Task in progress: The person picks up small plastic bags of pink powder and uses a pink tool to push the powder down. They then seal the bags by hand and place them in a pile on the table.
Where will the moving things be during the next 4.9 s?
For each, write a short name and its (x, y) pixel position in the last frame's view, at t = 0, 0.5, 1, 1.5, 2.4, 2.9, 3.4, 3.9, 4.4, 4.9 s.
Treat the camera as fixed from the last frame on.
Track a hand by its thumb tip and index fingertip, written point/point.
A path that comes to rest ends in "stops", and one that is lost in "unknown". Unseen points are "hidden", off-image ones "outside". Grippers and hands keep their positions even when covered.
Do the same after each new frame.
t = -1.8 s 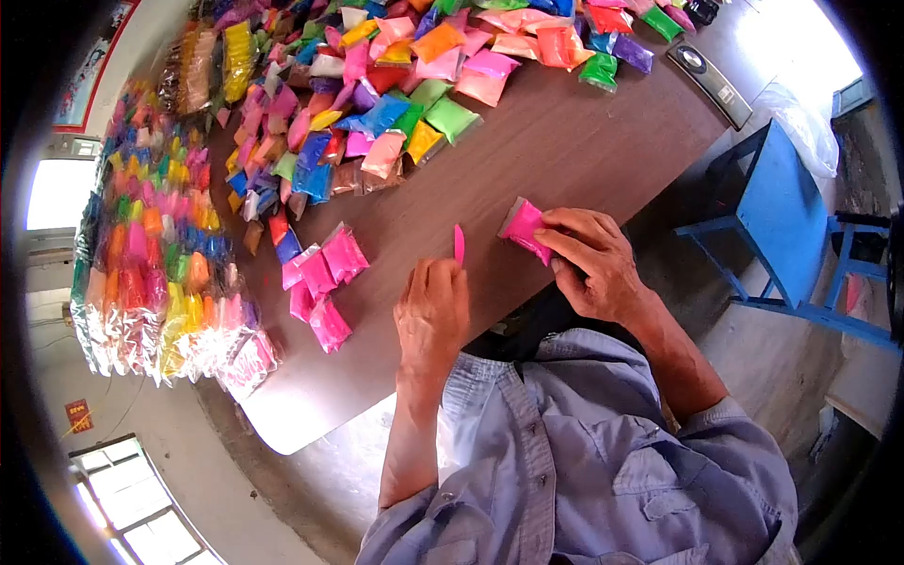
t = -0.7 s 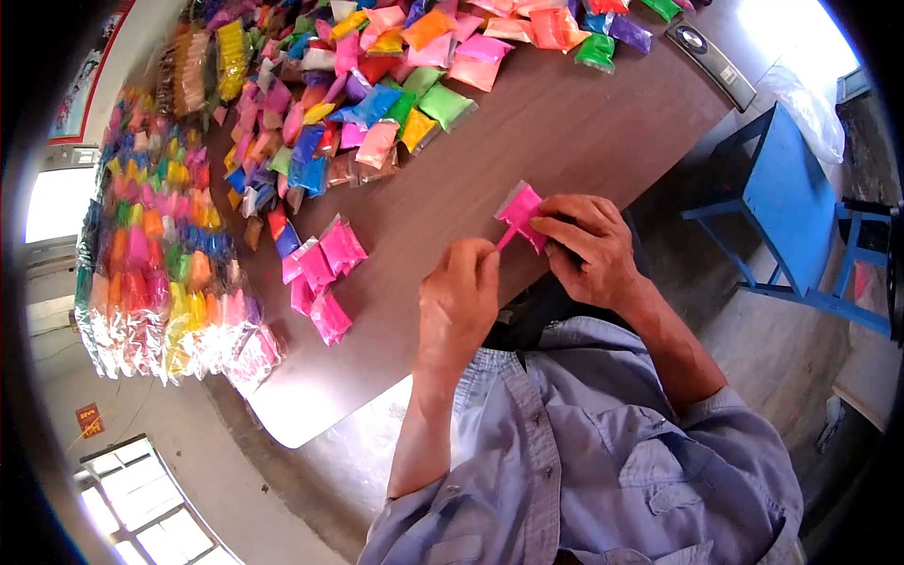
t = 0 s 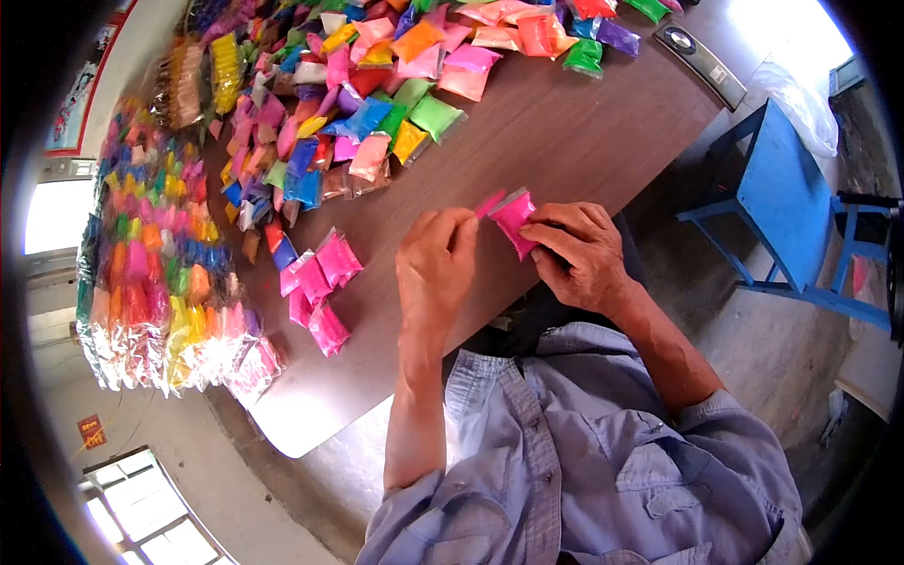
pink powder bag: (516, 222) (518, 222) (516, 223) (514, 226) (500, 226) (492, 222) (478, 232) (477, 236) (483, 245) (519, 237)
pink plastic tool: (487, 206) (511, 182) (482, 203) (489, 208) (498, 244) (476, 238) (432, 276) (429, 278) (428, 278) (430, 271)
left hand: (470, 222)/(467, 218) (492, 186)/(488, 185) (462, 218)/(459, 216) (472, 225)/(468, 224) (490, 263)/(484, 262) (463, 259)/(457, 259) (421, 301)/(416, 302) (416, 306)/(413, 306) (421, 310)/(417, 307) (426, 299)/(422, 295)
right hand: (542, 252)/(529, 233) (541, 251)/(528, 229) (536, 252)/(524, 228) (526, 254)/(524, 222) (530, 232)/(522, 218) (528, 233)/(521, 221) (496, 254)/(488, 214) (490, 273)/(485, 223) (488, 270)/(482, 239) (545, 261)/(519, 239)

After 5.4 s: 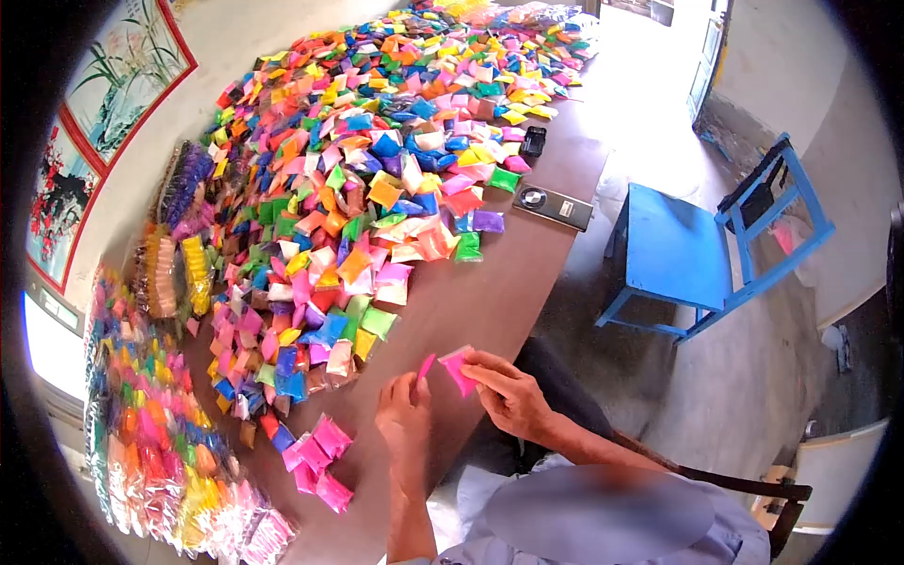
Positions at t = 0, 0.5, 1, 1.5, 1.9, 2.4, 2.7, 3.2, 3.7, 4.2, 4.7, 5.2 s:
pink powder bag: (459, 369) (454, 381) (437, 387) (433, 385) (430, 383) (430, 385) (441, 391) (444, 399) (442, 403) stops
light pink powder bag: (294, 455) (294, 455) (294, 455) (294, 455) (294, 455) (294, 455) (294, 455) (294, 455) (294, 455) (293, 452) (275, 421) (273, 410)
dark blue powder bag: (282, 439) (282, 439) (282, 439) (282, 439) (282, 439) (282, 439) (282, 439) (282, 439) (282, 439) (282, 439) (260, 408) (258, 389)
red powder bag: (270, 425) (270, 425) (270, 425) (270, 425) (270, 425) (270, 425) (270, 425) (270, 425) (270, 425) (270, 425) (250, 407) (256, 410)
left hand: (419, 382)/(414, 379) (452, 388)/(457, 383) (445, 398)/(447, 387) (422, 400)/(445, 397) (433, 395)/(447, 379) (430, 393)/(440, 387) (433, 391)/(443, 402) (428, 394)/(436, 397) (427, 396)/(433, 392) (283, 454)/(280, 459) (266, 422)/(264, 423) (245, 441)/(241, 441)
right hand: (482, 385)/(465, 370) (482, 397)/(478, 362) (451, 383)/(445, 379) (438, 389)/(438, 382) (434, 392)/(435, 386) (437, 383)/(429, 379) (440, 377)/(435, 382) (442, 384)/(437, 388) (442, 384)/(439, 387) (442, 390)/(443, 393) stops

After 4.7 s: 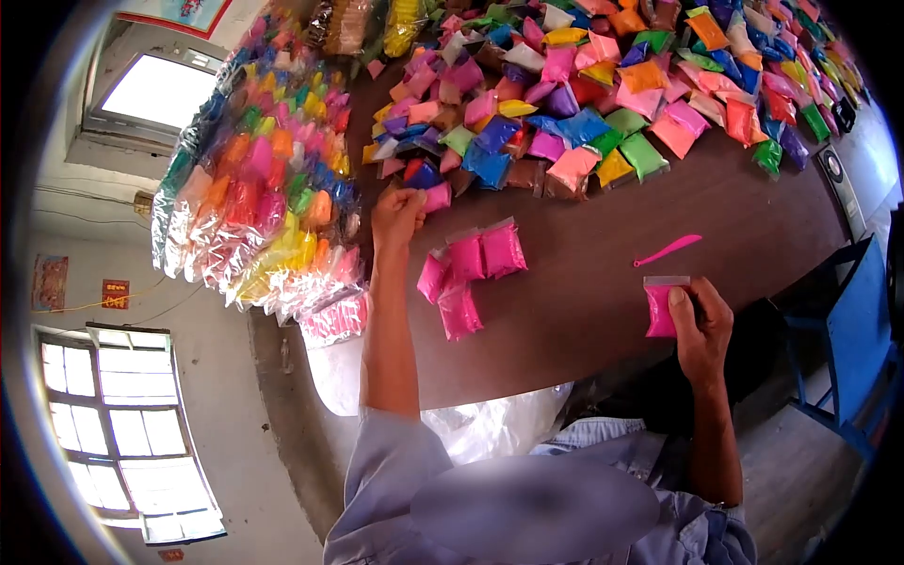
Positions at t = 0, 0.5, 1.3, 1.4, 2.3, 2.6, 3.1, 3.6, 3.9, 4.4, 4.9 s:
pink powder bag: (664, 307) (662, 306) (659, 308) (658, 309) (674, 310) (674, 309) (680, 296) (682, 290) (705, 283) (695, 281) (681, 291)
dark blue powder bag: (425, 175) (434, 153) (434, 153) (434, 153) (434, 153) (434, 153) (434, 153) hidden hidden hidden hidden
left hand: (423, 194)/(420, 194) (383, 206)/(377, 204) (413, 267)/(407, 262) (420, 264)/(415, 262) (669, 297)/(663, 297) (673, 296)/(668, 302) (676, 290)/(670, 301) (683, 299)/(671, 309) (684, 300)/(672, 310) (679, 288)/(672, 296) (671, 287)/(669, 295)
right hand: (679, 292)/(678, 299) (677, 292)/(678, 300) (673, 293)/(675, 302) (670, 294)/(673, 302) (700, 288)/(687, 288) (693, 291)/(686, 290) (696, 286)/(687, 283) (704, 285)/(687, 286) (725, 284)/(713, 268) (708, 291)/(700, 273) (692, 297)/(690, 286)

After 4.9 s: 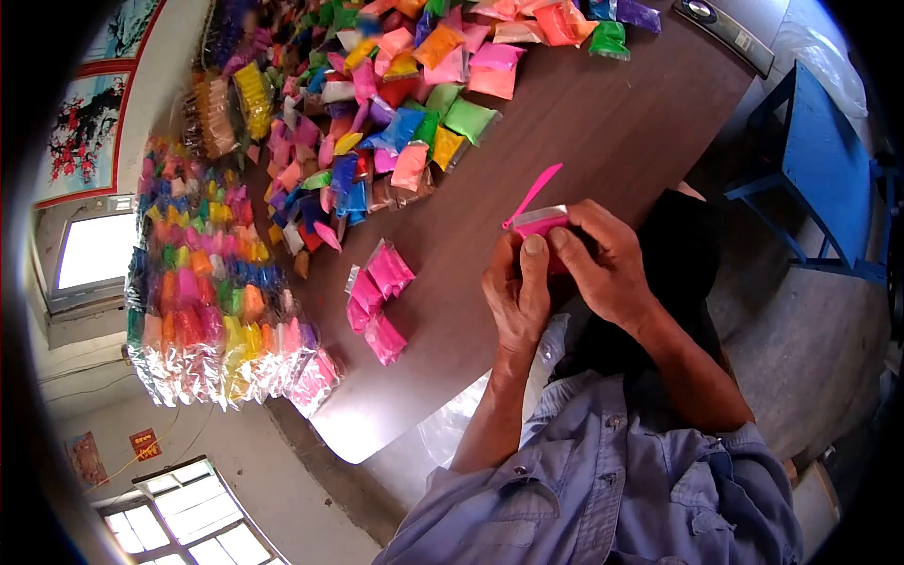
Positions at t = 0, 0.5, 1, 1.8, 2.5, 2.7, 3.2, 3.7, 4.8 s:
pink powder bag: (544, 234) (547, 255) (551, 255) (549, 235) (550, 224) (553, 221) (551, 209) (550, 221) (558, 211)
left hand: (530, 236)/(539, 242) (525, 236)/(535, 237) (528, 234)/(536, 237) (538, 236)/(545, 241) (544, 234)/(545, 248) (542, 230)/(546, 245) (546, 234)/(539, 254) (543, 239)/(543, 241) (550, 192)/(556, 192)
right hand: (555, 235)/(551, 224) (557, 237)/(551, 228) (557, 233)/(553, 227) (562, 218)/(556, 221) (570, 213)/(560, 208) (564, 216)/(556, 205) (564, 219)/(557, 196) (561, 227)/(553, 208) (570, 194)/(565, 189)

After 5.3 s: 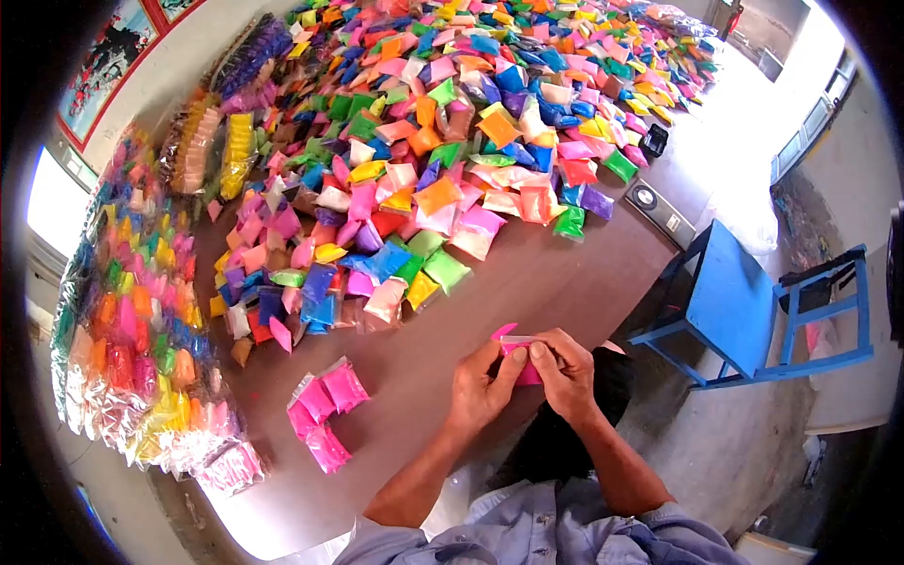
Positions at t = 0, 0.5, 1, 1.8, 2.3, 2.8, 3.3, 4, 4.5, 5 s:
pink powder bag: (523, 359) (529, 352) (538, 348) (521, 351) (518, 355) (517, 366) (524, 357) (518, 345) (516, 348) (517, 359)
left hand: (519, 350)/(518, 346) (526, 352)/(520, 353) (528, 355)/(522, 357) (513, 349)/(503, 360) (511, 350)/(510, 352) (511, 349)/(512, 355) (516, 354)/(513, 360) (513, 352)/(505, 365) (511, 349)/(508, 360) (515, 354)/(515, 351)

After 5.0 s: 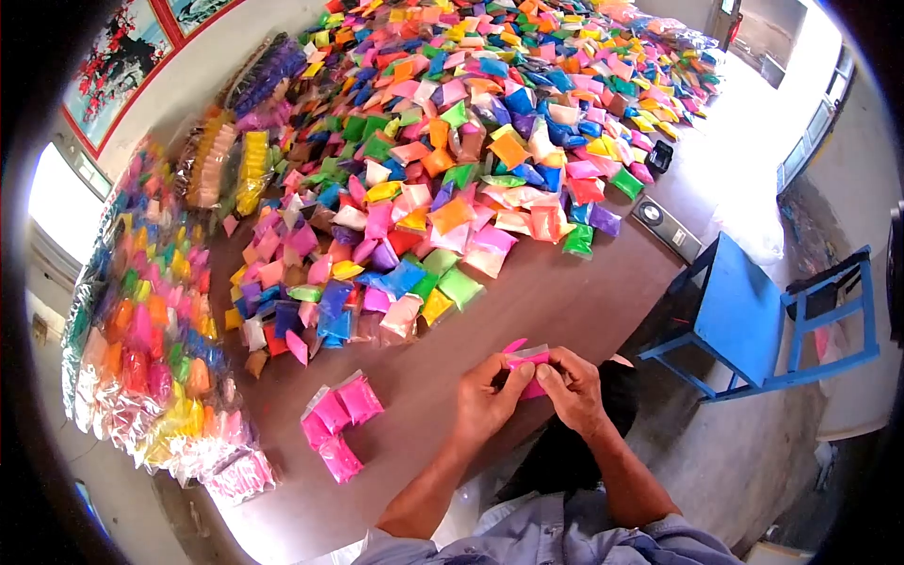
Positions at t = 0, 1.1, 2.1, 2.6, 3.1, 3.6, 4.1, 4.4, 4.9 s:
left hand: (526, 367)/(527, 364) (525, 362)/(524, 358) (521, 357)/(518, 356) (522, 359)/(521, 355) (531, 363)/(529, 356) (537, 377)/(533, 367) (543, 385)/(534, 380) (536, 378)/(530, 375) (531, 371)/(527, 373)

